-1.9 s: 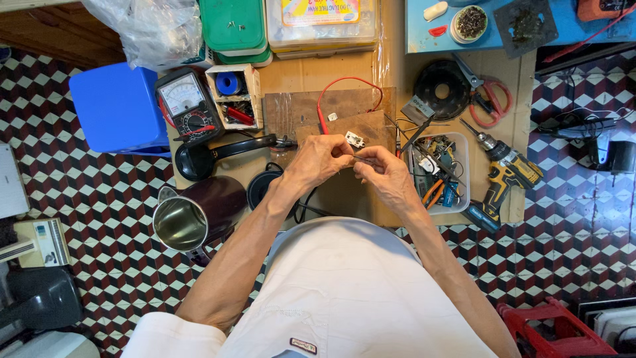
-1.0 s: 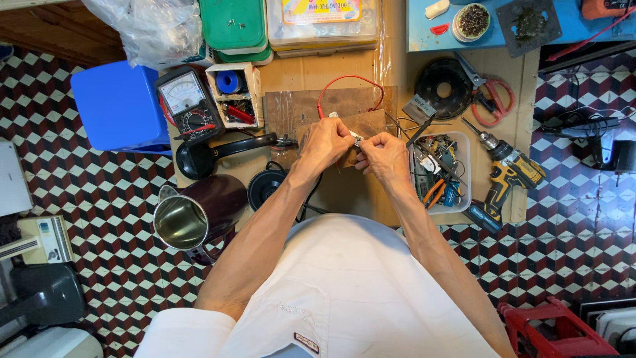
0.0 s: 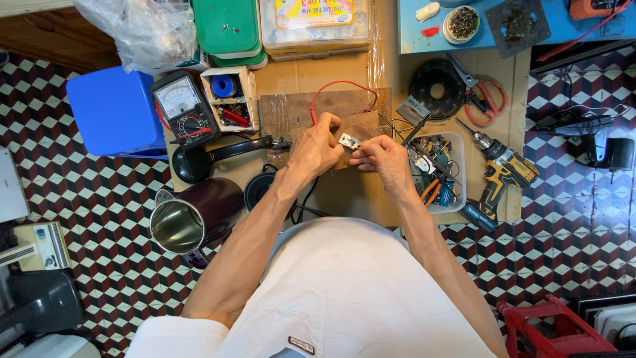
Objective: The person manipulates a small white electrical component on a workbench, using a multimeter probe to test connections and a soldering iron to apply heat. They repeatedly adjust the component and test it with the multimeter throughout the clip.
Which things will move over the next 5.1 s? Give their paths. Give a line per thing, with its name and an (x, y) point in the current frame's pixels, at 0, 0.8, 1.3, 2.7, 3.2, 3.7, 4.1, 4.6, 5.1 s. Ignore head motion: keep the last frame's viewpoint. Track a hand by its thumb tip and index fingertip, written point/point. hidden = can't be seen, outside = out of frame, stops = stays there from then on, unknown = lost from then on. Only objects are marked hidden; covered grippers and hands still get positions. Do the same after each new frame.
white switch component with metal contacts: (349, 142) (276, 160) (235, 197) (246, 190) (266, 190) (269, 164) (248, 154) (248, 187) (284, 158)
small brown wooden board: (356, 129) (356, 129) (356, 129) (356, 129) (356, 129) (356, 129) (356, 129) (356, 129) (342, 143)
red multimeter probe: (313, 115) (313, 115) (313, 115) (313, 115) (313, 115) (313, 115) (313, 115) (327, 120) (385, 115)
small white cup of screws: (461, 24) (461, 24) (461, 24) (461, 24) (461, 24) (468, 8) (464, 9) (486, 1) (486, 1)
left hand: (339, 142)/(338, 124) (281, 165)/(275, 154) (237, 202)/(232, 189) (252, 194)/(251, 178) (272, 193)/(268, 178) (274, 167)/(274, 154) (252, 155)/(253, 143) (253, 184)/(252, 175) (293, 147)/(297, 152)
right hand: (366, 143)/(364, 147) (386, 178)/(386, 174) (352, 198)/(356, 206) (399, 169)/(402, 154) (438, 98)/(445, 87) (453, 25)/outside (443, 21)/outside (316, 140)/(333, 134) (370, 131)/(380, 131)

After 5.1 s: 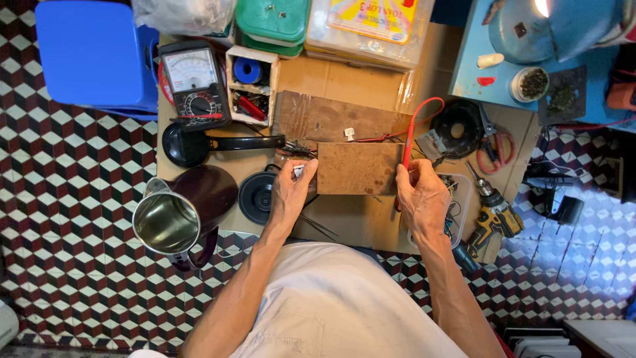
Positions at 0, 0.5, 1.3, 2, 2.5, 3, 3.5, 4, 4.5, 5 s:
white switch component with metal contacts: (298, 170) (292, 166) (321, 149) (343, 135) hidden hidden hidden hidden (305, 105) (297, 108)
small brown wooden board: (360, 168) (363, 167) (391, 201) (366, 186) (361, 175) stops
red multimeter probe: (407, 152) (469, 178) (467, 168) stops
left hand: (312, 163)/(310, 166) (306, 158)/(304, 163) (348, 120)/(347, 113) (357, 140)/(355, 139) (362, 136)/(369, 137) (357, 132)/(352, 135) (355, 133)/(358, 131) (350, 138)/(353, 138) (323, 103)/(318, 107) (311, 95)/(312, 103)
right hand: (401, 170)/(407, 171) (456, 174)/(473, 168) (426, 199)/(422, 184) (402, 186)/(397, 175) (396, 170)/(396, 164) (427, 198)/(421, 192) (427, 204)/(422, 198) (431, 188)/(426, 181) (382, 120)/(378, 115) (355, 113)/(348, 107)

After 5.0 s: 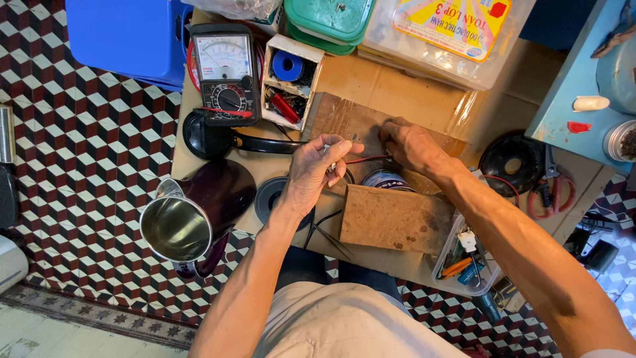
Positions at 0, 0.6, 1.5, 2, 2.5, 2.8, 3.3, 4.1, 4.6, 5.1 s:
white switch component with metal contacts: (327, 154) (356, 196) hidden hidden hidden (396, 219) (449, 196) (451, 205) stops
small brown wooden board: (396, 219) (396, 219) (396, 219) (391, 229) (412, 222) stops
left hand: (344, 144)/(344, 148) (380, 195)/(376, 193) (384, 269)/(374, 264) (387, 223)/(377, 229) (377, 226)/(375, 221) (397, 231)/(402, 215) (446, 207)/(453, 179) (450, 218)/(461, 188) (448, 216)/(461, 188) (444, 213)/(450, 188)
right hand: (390, 145)/(383, 138) (437, 173)/(438, 166) (452, 238)/(444, 233) (471, 260)/(464, 251) (455, 263)/(453, 254) (464, 256)/(464, 255) (483, 220)/(484, 212) (471, 215)/(470, 204) (470, 214)/(468, 205) (480, 223)/(482, 218)

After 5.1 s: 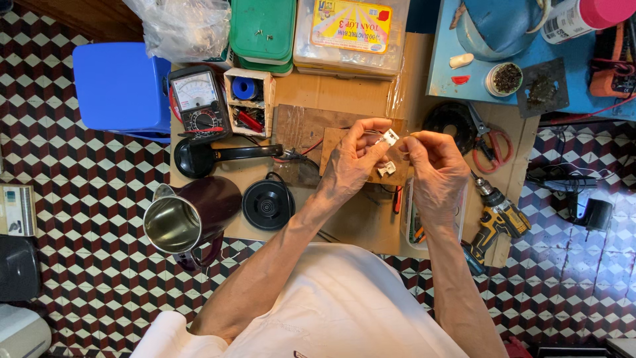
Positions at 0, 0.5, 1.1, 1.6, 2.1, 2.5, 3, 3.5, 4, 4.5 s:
white switch component with metal contacts: (389, 138) (385, 135) (380, 130) (376, 139) (375, 142) (372, 144) (383, 148) stops
left hand: (385, 144)/(388, 126) (385, 139)/(389, 138) (371, 133)/(375, 130) (368, 137)/(370, 131) (368, 139)/(368, 132) (366, 140)/(366, 137) (378, 145)/(381, 137) (375, 154)/(378, 134) (375, 154)/(379, 141) (373, 155)/(376, 143)
right hand: (412, 142)/(413, 138) (392, 150)/(396, 144) (376, 143)/(384, 140) (378, 149)/(386, 133) (377, 153)/(384, 134) (377, 154)/(383, 134) (392, 144)/(389, 142) (396, 145)/(390, 144) (395, 150)/(389, 147) (392, 147)/(391, 150)

